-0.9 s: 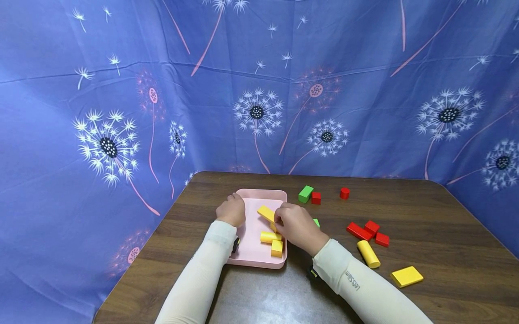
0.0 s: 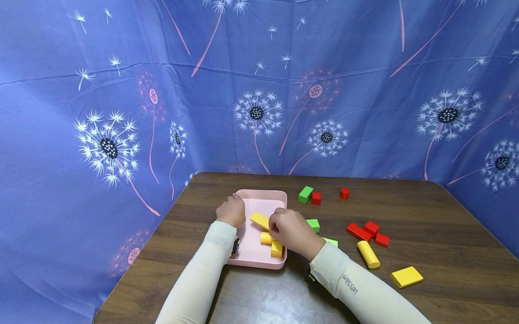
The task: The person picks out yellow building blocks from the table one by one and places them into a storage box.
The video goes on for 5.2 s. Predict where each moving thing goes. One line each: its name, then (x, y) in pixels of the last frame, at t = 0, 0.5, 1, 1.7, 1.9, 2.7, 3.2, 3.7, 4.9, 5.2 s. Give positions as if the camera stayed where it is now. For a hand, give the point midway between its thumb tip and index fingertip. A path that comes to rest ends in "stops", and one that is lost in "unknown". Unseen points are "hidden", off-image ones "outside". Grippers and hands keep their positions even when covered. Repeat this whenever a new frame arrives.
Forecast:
right hand: (277, 233) (274, 235) (274, 236) (275, 235) (275, 235) (276, 236) (276, 236) (275, 235) (296, 231) (304, 232)

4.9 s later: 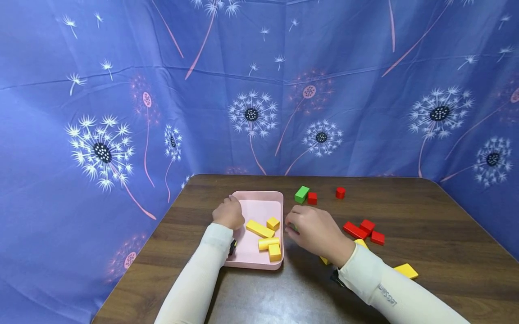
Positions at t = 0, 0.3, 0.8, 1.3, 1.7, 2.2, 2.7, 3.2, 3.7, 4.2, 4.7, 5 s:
right hand: (292, 231) (299, 232) (316, 234) (327, 238) (335, 241) (345, 241) (354, 245) (360, 248) stops

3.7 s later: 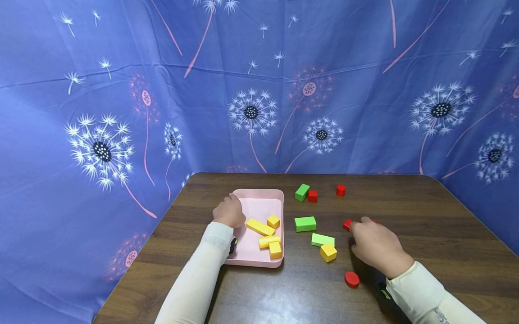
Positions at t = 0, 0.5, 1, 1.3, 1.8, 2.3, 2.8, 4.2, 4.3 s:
thick yellow cylinder block: hidden hidden hidden (353, 237) (346, 229) (343, 228) (337, 228) (299, 226) (298, 226)
right hand: (365, 247) (367, 246) (366, 247) (363, 244) (350, 233) (344, 229) (338, 228) (300, 228) (300, 228)

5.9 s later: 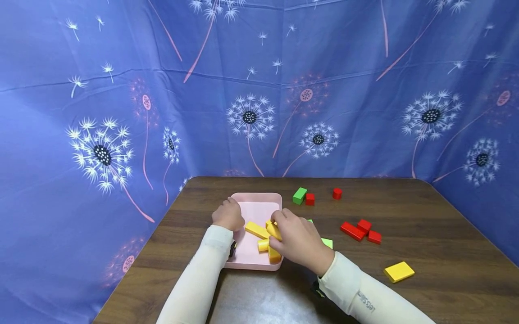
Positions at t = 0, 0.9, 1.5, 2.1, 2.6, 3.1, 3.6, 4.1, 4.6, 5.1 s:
thick yellow cylinder block: (274, 231) (263, 236) (258, 241) (255, 245) (254, 247) (254, 250) stops
right hand: (277, 233) (268, 238) (264, 247) (260, 252) (261, 256) stops

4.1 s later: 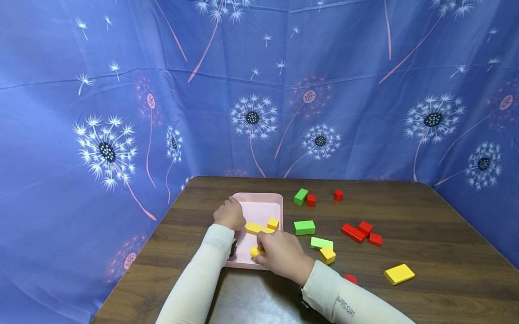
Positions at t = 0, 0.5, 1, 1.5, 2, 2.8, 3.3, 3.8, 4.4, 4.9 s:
right hand: (262, 258) (263, 258) (263, 258) (263, 258) (263, 258) (267, 258) (276, 249) (291, 249) (307, 248) (322, 245)

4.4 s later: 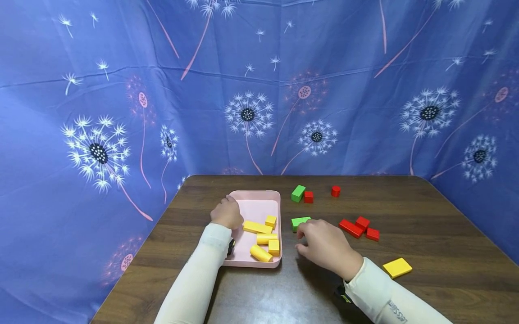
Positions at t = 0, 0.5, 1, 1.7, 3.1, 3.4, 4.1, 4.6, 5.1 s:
yellow cube block: (324, 255) (324, 255) (324, 255) (324, 255) hidden (315, 253) (305, 245) (299, 250) (288, 237)
right hand: (304, 245) (320, 242) (327, 246) (328, 250) (332, 257) (328, 258) (309, 250) (302, 250) (292, 243)

